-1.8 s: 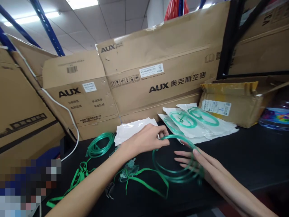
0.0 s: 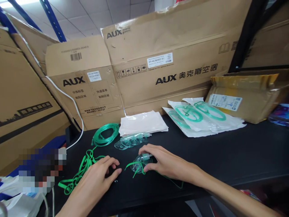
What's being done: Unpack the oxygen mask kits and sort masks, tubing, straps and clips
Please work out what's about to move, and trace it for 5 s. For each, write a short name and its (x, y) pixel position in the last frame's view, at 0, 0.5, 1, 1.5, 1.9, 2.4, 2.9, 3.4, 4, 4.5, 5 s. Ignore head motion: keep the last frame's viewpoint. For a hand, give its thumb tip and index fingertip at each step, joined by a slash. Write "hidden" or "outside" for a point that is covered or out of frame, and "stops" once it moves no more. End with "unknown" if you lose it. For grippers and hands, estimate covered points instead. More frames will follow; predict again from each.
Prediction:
clear green oxygen mask: (142, 163) (152, 148) (166, 134) (165, 131) (148, 147) (156, 140) (168, 124) (165, 126) (170, 124) (167, 128) (163, 132)
green elastic strap: (147, 172) (158, 176) (166, 162) (168, 161) (163, 168) (169, 172) (167, 173) (169, 173) (102, 153) (103, 155) (89, 166)
left hand: (119, 167)/(120, 168) (150, 154)/(146, 162) (152, 156)/(151, 161) (149, 153)/(148, 150) (148, 153)/(146, 164) (153, 155)/(151, 158) (151, 155)/(151, 155) (155, 164)/(156, 167) (72, 147)/(69, 150) (124, 162)/(124, 161) (83, 171)/(84, 174)
right hand: (144, 169)/(138, 156) (148, 154)/(146, 143) (163, 135)/(160, 129) (161, 132)/(160, 126) (150, 155)/(143, 142) (154, 144)/(150, 134) (165, 126)/(165, 118) (163, 129)/(161, 119) (169, 127)/(166, 116) (167, 131)/(163, 118) (163, 137)/(158, 124)

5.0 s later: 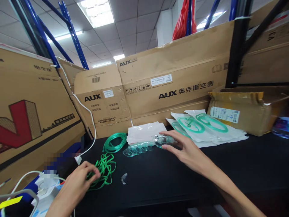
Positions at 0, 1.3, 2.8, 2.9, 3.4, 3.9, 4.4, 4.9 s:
clear green oxygen mask: (163, 140) (148, 153) (150, 154) (150, 154) (150, 160) (146, 162) (146, 157) (148, 157)
green elastic strap: (103, 169) (109, 161) stops
metal nose clip: hidden (143, 152) (146, 152) (146, 151) (147, 155) (142, 159) (141, 157) (136, 157)
left hand: (98, 173)/(98, 177) (142, 150)/(147, 149) (146, 154)/(148, 156) (145, 153)/(148, 156) (147, 155)/(149, 151) (146, 163)/(147, 155) (143, 160)/(144, 152) (135, 161)/(136, 157)
right hand: (163, 144)/(158, 134) (147, 152)/(144, 147) (147, 153)/(144, 147) (147, 154)/(144, 148) (148, 153)/(144, 154) (145, 156)/(145, 157) (145, 160)/(143, 154) (146, 160)/(145, 153)

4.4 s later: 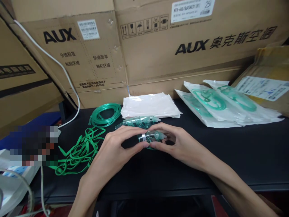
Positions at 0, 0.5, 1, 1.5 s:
clear green oxygen mask: (152, 138) (152, 137) (152, 135) (173, 111)
metal nose clip: (143, 137) (136, 137) (117, 161) hidden
left hand: (147, 143)/(149, 131) (135, 143)/(136, 137) (122, 165)/(123, 157) (136, 141)/(139, 132)
right hand: (150, 143)/(146, 133) (150, 140)/(148, 131) (150, 139)/(149, 130) (169, 113)/(170, 106)

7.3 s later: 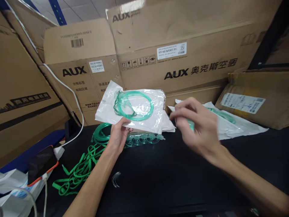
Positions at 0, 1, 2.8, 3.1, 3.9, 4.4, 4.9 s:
white and clear kit pouch: (131, 108) (136, 113) (147, 120) (151, 121) stops
coiled green tubing: (135, 105) (141, 110) (206, 93) (211, 91) (212, 87) (192, 119) (181, 172)
clear green oxygen mask: (126, 107) (131, 109) (187, 94) (190, 89) (186, 85) (161, 119) (157, 170)
green elastic strap: (118, 104) (125, 106) (178, 103) (185, 99) (197, 97) (175, 144) (162, 200)
left hand: (131, 120)/(126, 121) (137, 123)/(131, 123) (124, 116)/(113, 110) (139, 118)/(132, 110) (151, 127)/(151, 121) (145, 108)/(148, 113) (157, 175)/(157, 155)
right hand: (177, 121)/(172, 126) (172, 109)/(170, 113) (221, 90)/(222, 87) (231, 86)/(231, 83) (235, 83)/(232, 77) (225, 108)/(214, 107) (193, 156)/(185, 152)

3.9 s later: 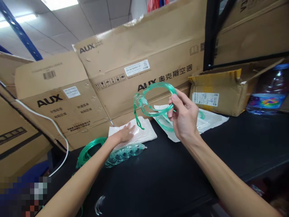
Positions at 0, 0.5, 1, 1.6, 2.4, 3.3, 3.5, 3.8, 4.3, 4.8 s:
white and clear kit pouch: (134, 131) (128, 133) stops
coiled green tubing: (159, 99) (148, 129) (157, 177) (152, 180) (150, 180) (158, 169) (157, 167) (157, 169) (180, 191) (148, 159)
clear green oxygen mask: (141, 101) (125, 134) (137, 183) (133, 193) (135, 208) (96, 205) (113, 178) (120, 173) (120, 177) (120, 177)
green elastic strap: (137, 115) (115, 161) (132, 213) outside outside outside (134, 202) (137, 202) (126, 200) (126, 200)
left hand: (135, 137)/(135, 131) (116, 125)/(123, 127) (133, 189)/(133, 167) (142, 205)/(141, 187) (140, 185)/(141, 203) (100, 191)/(102, 191) (115, 164)/(118, 165) (121, 169)/(123, 165) outside/(176, 212) (118, 160)/(126, 154)
right hand: (171, 95)/(170, 90) (162, 118)/(160, 117) (161, 161)/(159, 157) (147, 192)/(150, 192) (147, 197)/(149, 201) (152, 179)/(157, 183) (156, 185)/(151, 184) (169, 189)/(161, 178) unknown

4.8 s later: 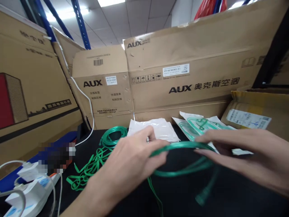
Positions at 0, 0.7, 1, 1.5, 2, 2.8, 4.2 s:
coiled green tubing: (183, 159) (111, 128) (114, 136) stops
clear green oxygen mask: (141, 166) (141, 166) (141, 166) (153, 162) (161, 151) (164, 151) (166, 148)
green elastic strap: (156, 194) (156, 194) (156, 194) (147, 188) (154, 184) (154, 168) (153, 178)
left hand: (163, 150)/(167, 147) (106, 133)/(107, 127) (121, 153)/(122, 145) (145, 154)/(156, 153) (156, 159)/(157, 160) (159, 164)/(159, 169) (159, 162)/(157, 168)
right hand: (191, 145)/(186, 144) (124, 129)/(118, 128) (142, 142)/(138, 142) (152, 159)/(146, 152) (158, 151)/(158, 147) (162, 148)/(160, 144) (163, 147)/(161, 143)

